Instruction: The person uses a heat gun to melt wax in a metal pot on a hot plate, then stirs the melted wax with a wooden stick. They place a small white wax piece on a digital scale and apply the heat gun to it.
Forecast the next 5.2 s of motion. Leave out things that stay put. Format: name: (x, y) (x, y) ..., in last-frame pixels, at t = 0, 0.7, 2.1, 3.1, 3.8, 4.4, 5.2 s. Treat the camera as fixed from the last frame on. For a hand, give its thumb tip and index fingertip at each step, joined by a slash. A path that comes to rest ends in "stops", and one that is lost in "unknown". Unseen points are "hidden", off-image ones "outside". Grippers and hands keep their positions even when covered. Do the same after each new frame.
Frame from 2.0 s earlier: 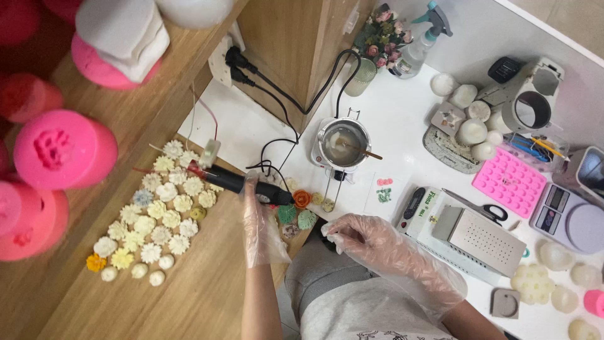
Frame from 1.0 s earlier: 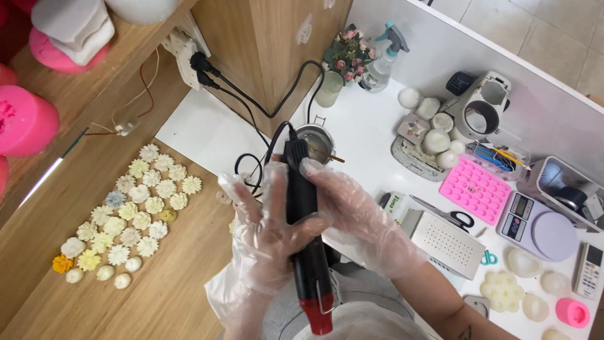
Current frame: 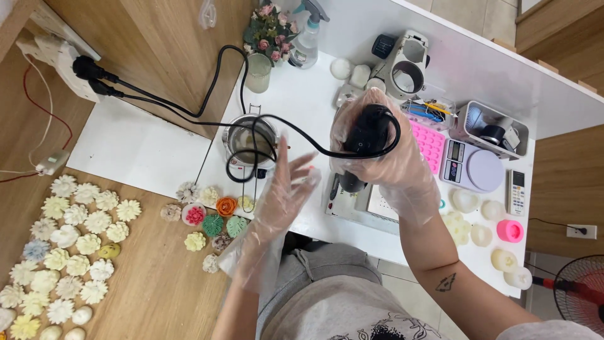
black heat gun with red nozzle: (361, 149) (390, 98) (351, 140) (347, 148) stops
left hand: (317, 175)/(282, 133) (242, 128)/(180, 129) (281, 179)/(243, 161) (276, 177)/(250, 163) (276, 180)/(252, 165) stops
right hand: (340, 153)/(356, 128) (425, 70)/(429, 71) (389, 124)/(384, 128) (381, 136)/(375, 139) stops

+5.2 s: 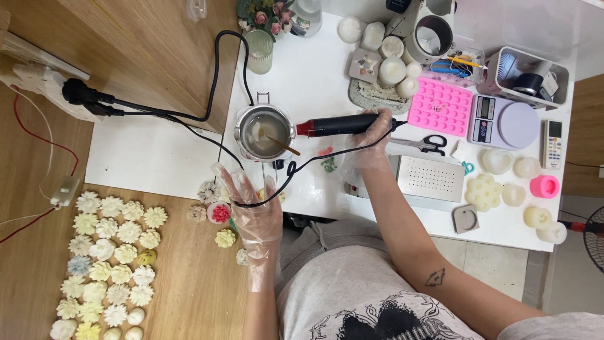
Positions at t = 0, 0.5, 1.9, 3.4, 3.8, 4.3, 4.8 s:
black heat gun with red nozzle: (345, 125) (347, 124) (347, 125) (353, 111) (349, 102) stops
left hand: (268, 181)/(238, 172) (267, 181)/(238, 171) (266, 181)/(238, 176) (268, 183)/(238, 170) (271, 191)/(232, 186) (311, 187)/(295, 169) (310, 186)/(310, 159)
right hand: (382, 107)/(376, 113) (383, 108)/(377, 113) (383, 107)/(375, 112) (393, 92)/(389, 97) (391, 68)/(392, 72) (397, 67)/(392, 76) (397, 66)/(391, 73)

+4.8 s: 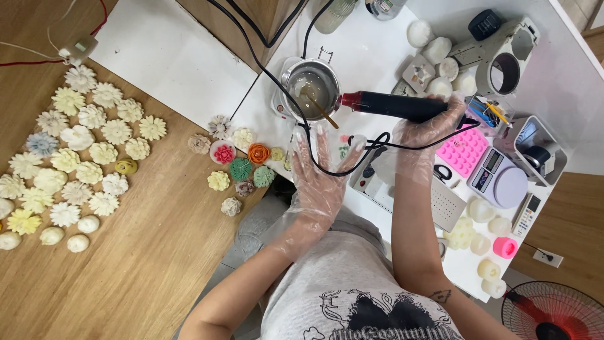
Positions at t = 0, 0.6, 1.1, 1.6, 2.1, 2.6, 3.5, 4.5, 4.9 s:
black heat gun with red nozzle: (398, 106) (403, 101) (404, 96) (399, 96) (395, 93) (371, 56) (351, 63) (350, 77) (350, 76)
left hand: (334, 166)/(359, 139) (334, 160)/(354, 139) (338, 160)/(351, 137) (339, 165)/(351, 139) (333, 165)/(351, 140) (323, 173)/(321, 141) (322, 178)/(341, 148) (321, 181)/(351, 151) (322, 176)/(350, 150)
right hand: (459, 97)/(448, 101) (465, 88)/(456, 93) (463, 84)/(448, 87) (445, 76)/(459, 76) (438, 72)/(444, 75) (407, 27)/(412, 28) (414, 50)/(401, 38) (407, 61)/(393, 62) (406, 59)/(395, 61)

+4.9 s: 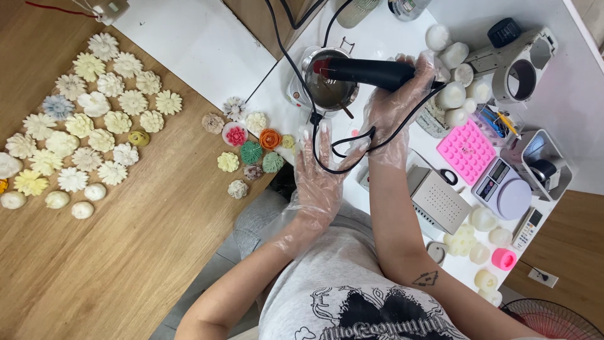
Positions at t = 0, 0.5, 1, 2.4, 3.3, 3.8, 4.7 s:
black heat gun with red nozzle: (372, 73) (370, 73) (373, 74) (381, 72) (377, 71) (372, 76) (390, 71)
left hand: (332, 168)/(365, 144) (341, 165)/(364, 143) (338, 163)/(372, 144) (361, 162)/(385, 143) (355, 163)/(382, 142) (352, 165)/(374, 146) (340, 164)/(353, 141)
right hand: (429, 61)/(417, 63) (426, 62)/(415, 64) (430, 66)/(418, 66) (440, 62)/(430, 65) (434, 64)/(424, 64) (431, 70)/(420, 72) (428, 60)/(422, 64)

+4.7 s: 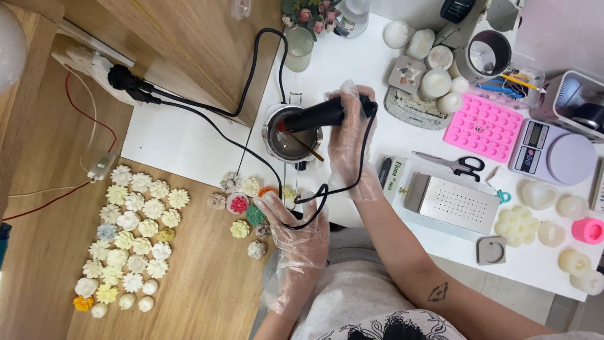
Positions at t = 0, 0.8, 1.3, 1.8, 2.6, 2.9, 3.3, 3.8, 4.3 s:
black heat gun with red nozzle: (321, 115) (257, 114) (254, 116) stops
left hand: (321, 208)/(310, 195) (313, 207)/(305, 188) (312, 207)/(301, 187) (310, 206)/(292, 193) (310, 205)/(293, 192) (311, 205)/(293, 190) (310, 205)/(296, 185) (309, 205)/(294, 184) (307, 204)/(291, 185)
right hand: (350, 90)/(349, 94) (223, 108)/(243, 108) (219, 110)/(239, 109) (218, 108)/(240, 108) (215, 106)/(237, 108) (215, 105)/(237, 108) (214, 108)/(235, 108) (210, 106)/(232, 106) (211, 104)/(232, 106)

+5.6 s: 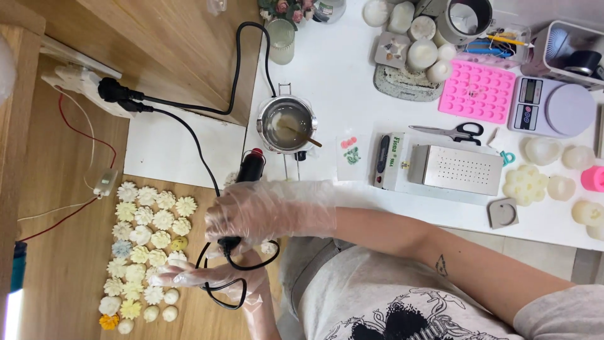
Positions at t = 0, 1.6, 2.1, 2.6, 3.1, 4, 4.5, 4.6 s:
black heat gun with red nozzle: (243, 191) (263, 186) (250, 187) (251, 186) (252, 187) (255, 190) (259, 192) (260, 192)
left hand: (238, 237)/(180, 278) (255, 229)/(199, 239) (254, 223)/(192, 246) (254, 219)/(190, 245) (254, 223)/(190, 244) (255, 227)/(201, 247) (266, 229)/(204, 251) (272, 231)/(206, 249)
right hand: (236, 258)/(209, 234) (217, 229)/(220, 223) (223, 233)/(217, 233) (223, 236)/(214, 234) (222, 236)/(213, 234) (230, 238)/(229, 236) stops

